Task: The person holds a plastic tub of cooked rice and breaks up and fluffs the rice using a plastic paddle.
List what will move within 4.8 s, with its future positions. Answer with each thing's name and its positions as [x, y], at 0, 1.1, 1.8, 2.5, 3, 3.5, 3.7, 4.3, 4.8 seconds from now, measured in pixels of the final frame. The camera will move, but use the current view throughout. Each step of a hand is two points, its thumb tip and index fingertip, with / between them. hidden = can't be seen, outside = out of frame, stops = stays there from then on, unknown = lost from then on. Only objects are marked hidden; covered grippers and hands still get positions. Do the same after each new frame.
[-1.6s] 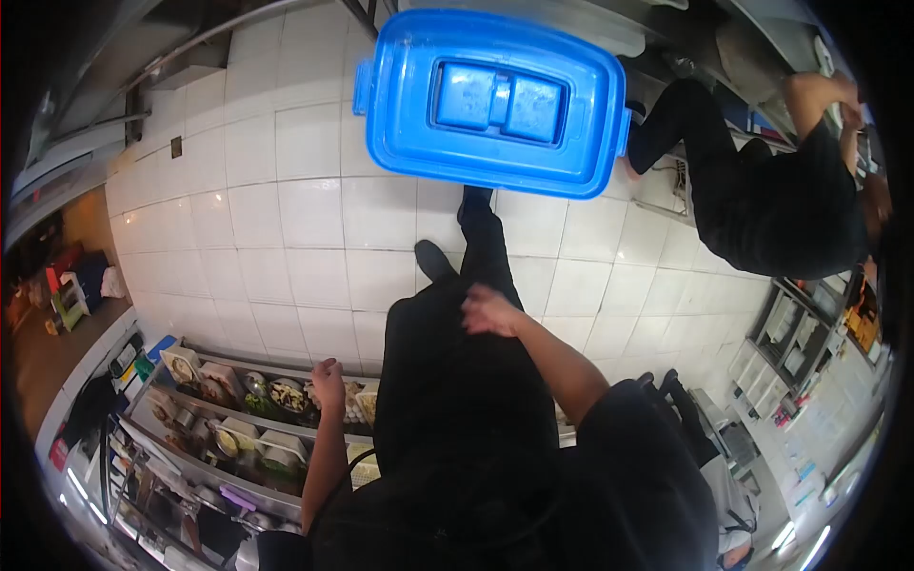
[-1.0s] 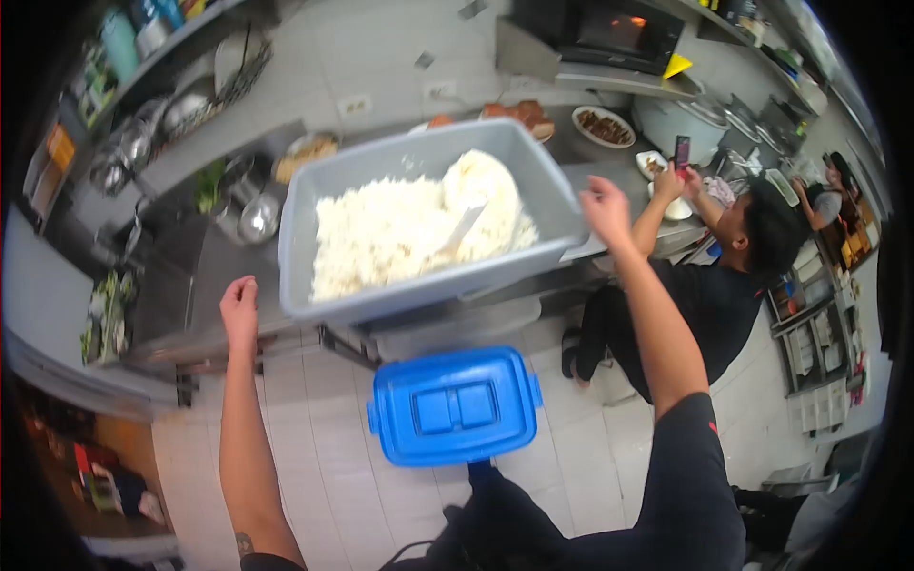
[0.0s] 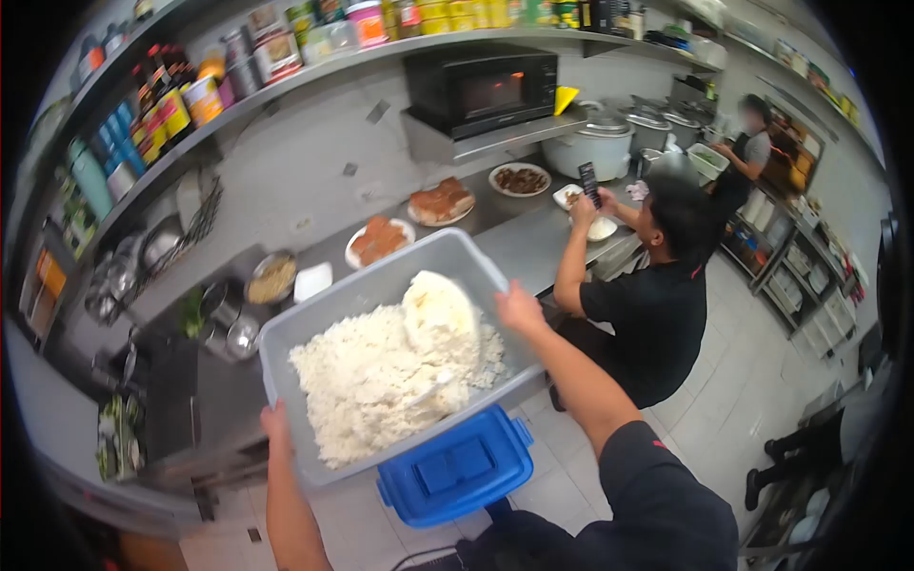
gray plastic tub of cooked rice: [400, 357] [455, 457] [446, 464] [418, 465] [418, 461] [421, 465] [420, 467] [430, 466] [431, 464]
white slotted plastic rice paddle: [433, 390] [433, 390] [436, 481] [400, 493] [384, 500] [366, 507] [371, 520] [444, 500] [455, 487]
left hand: [282, 396]/[278, 402] [340, 477]/[346, 479] [341, 478]/[344, 491] stops
right hand: [498, 297]/[512, 292] [541, 420]/[553, 424] [481, 500]/[483, 487] [442, 505]/[440, 495] [451, 498]/[452, 497] [419, 504]/[414, 503] [421, 534]/[417, 527] [490, 510]/[494, 506] [502, 494]/[508, 491]

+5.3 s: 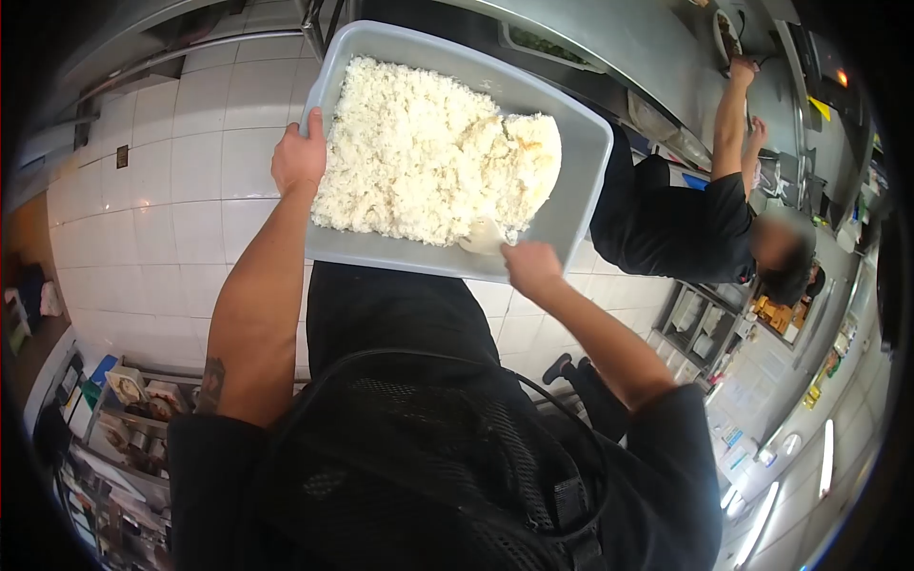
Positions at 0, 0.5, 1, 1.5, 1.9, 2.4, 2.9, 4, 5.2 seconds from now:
white slotted plastic rice paddle: [491, 241] [520, 245] [520, 245] [487, 248] [473, 214] [496, 224] [467, 213] [524, 195] [482, 206]
right hand: [505, 263]/[509, 260] [540, 259]/[544, 252] [543, 267]/[545, 256] [501, 267]/[506, 262] [487, 239]/[490, 235] [532, 243]/[534, 232] [461, 237]/[469, 228] [544, 199]/[539, 201] [493, 226]/[491, 202]

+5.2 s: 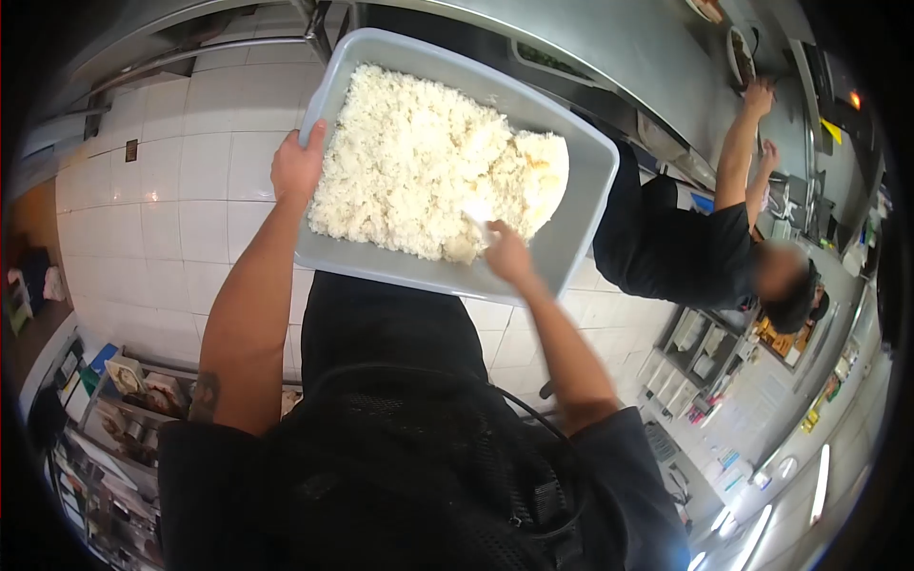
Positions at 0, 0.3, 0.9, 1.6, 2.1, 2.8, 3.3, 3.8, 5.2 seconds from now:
white slotted plastic rice paddle: [481, 223] [504, 193] [494, 223] [489, 190] [500, 172] [471, 157] [468, 178] [460, 189] [492, 226]
right hand: [491, 244]/[491, 218] [531, 211]/[521, 199] [511, 261]/[513, 237] [501, 213]/[503, 194] [500, 201]/[506, 175] [480, 194]/[480, 170] [473, 204]/[472, 183] [478, 205]/[468, 185] [529, 276]/[524, 245]

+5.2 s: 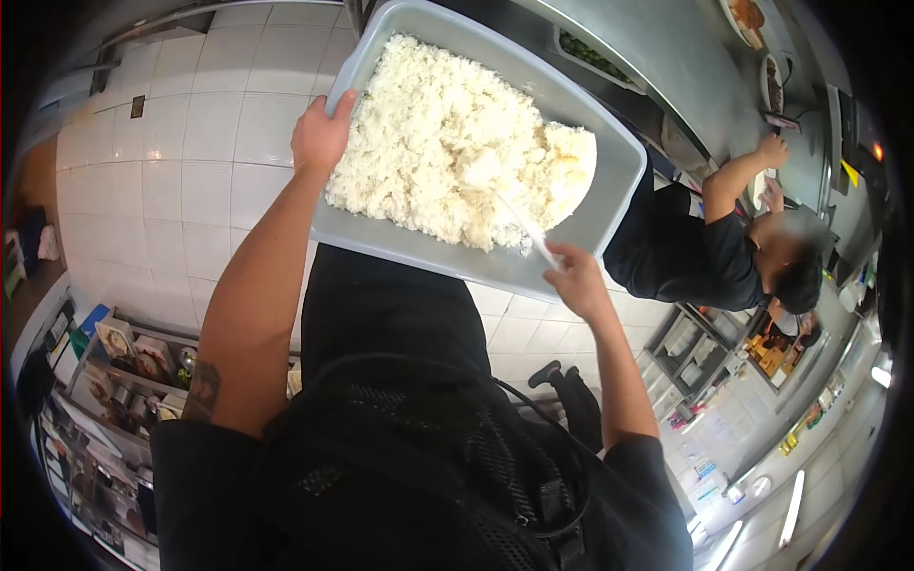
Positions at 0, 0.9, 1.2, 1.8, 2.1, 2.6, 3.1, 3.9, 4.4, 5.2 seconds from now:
white slotted plastic rice paddle: [520, 217] [461, 184] [495, 212] [452, 210] [474, 206] [475, 195] [483, 157] [544, 193] [583, 219] [555, 210]
left hand: [353, 89]/[335, 108] [357, 90]/[335, 105] [354, 89]/[336, 107] [353, 89]/[331, 100] [355, 87]/[333, 103] [354, 87]/[336, 105] [350, 89]/[333, 107] [352, 89]/[333, 106] [352, 84]/[331, 100] [327, 82]/[333, 102]
right hand: [551, 272]/[549, 241] [475, 216]/[473, 205] [514, 255]/[514, 226] [471, 251]/[471, 217] [514, 242]/[497, 212] [488, 242]/[492, 213] [499, 177]/[491, 160] [443, 158]/[440, 144] [604, 247]/[599, 239] [542, 245]/[543, 232]

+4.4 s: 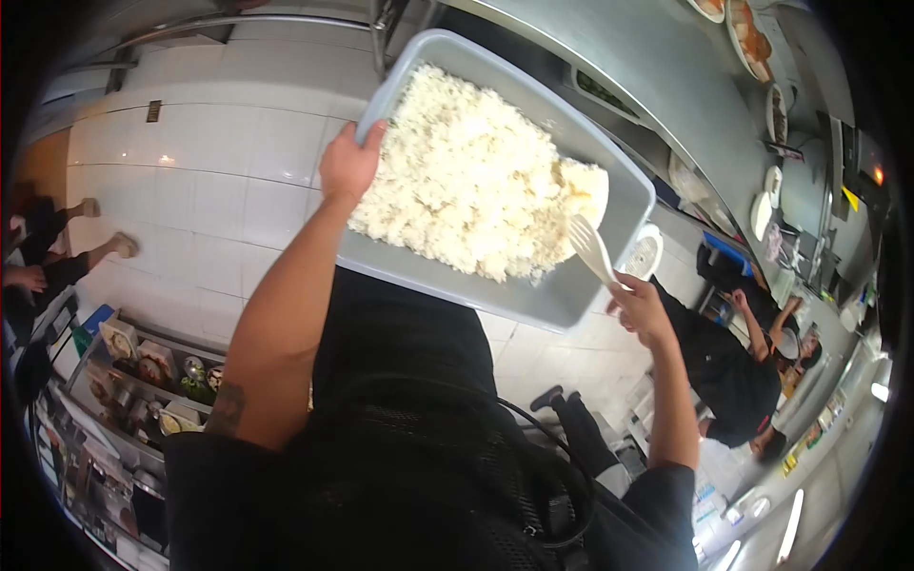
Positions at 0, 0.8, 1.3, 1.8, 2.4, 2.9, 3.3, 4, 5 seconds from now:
white slotted plastic rice paddle: [594, 254] [568, 245] [416, 165] [423, 160] [454, 183] [437, 204] stops
left hand: [383, 117]/[359, 130] [358, 113]/[361, 132] [360, 112]/[363, 135] [362, 111]/[364, 135] [365, 111]/[361, 139] [365, 109]/[362, 139] [365, 110]/[360, 140] [366, 109]/[362, 138] [399, 154]/[395, 149]
right hand: [614, 283]/[609, 274] [556, 281]/[557, 268] [411, 185]/[407, 181] [434, 181]/[421, 171] [474, 228]/[480, 197] [473, 185]/[477, 177] [408, 101]/[411, 87] [426, 103]/[424, 100] [612, 308]/[608, 298]

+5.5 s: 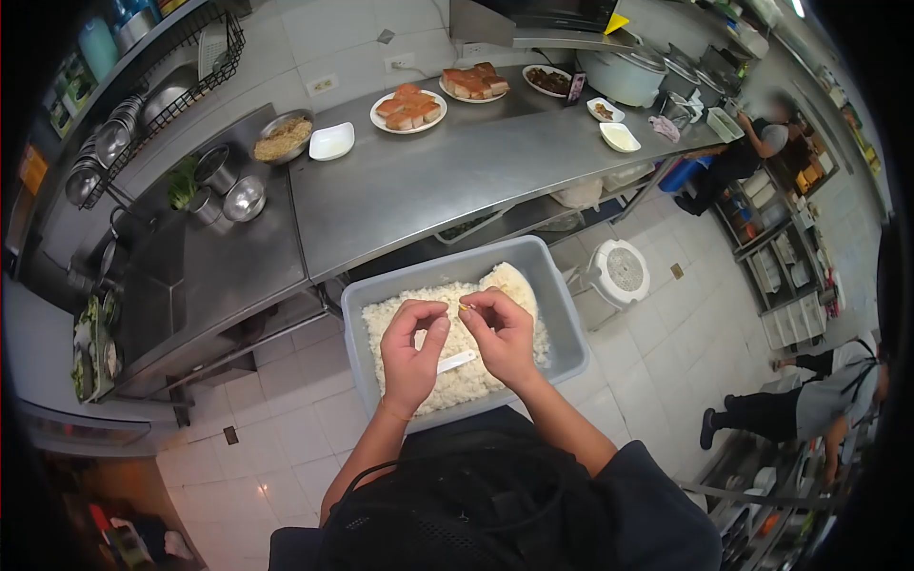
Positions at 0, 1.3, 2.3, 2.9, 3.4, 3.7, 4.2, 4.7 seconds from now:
white slotted plastic rice paddle: [447, 364] [447, 364] [447, 364] [447, 364] [447, 364] [447, 364] [427, 372] [418, 380]
left hand: [442, 317]/[439, 306] [281, 377]/[279, 373] [293, 390]/[286, 381] [287, 380]/[290, 376] [427, 355]/[428, 357] [506, 360]/[497, 324] [406, 373]/[390, 362] [386, 397]/[374, 382]
right hand: [464, 311]/[464, 302] [497, 333]/[498, 335] [477, 333]/[480, 332] [512, 312]/[502, 328] [550, 284]/[489, 279] [517, 301]/[472, 301] [474, 368]/[472, 359] [454, 373]/[448, 365]

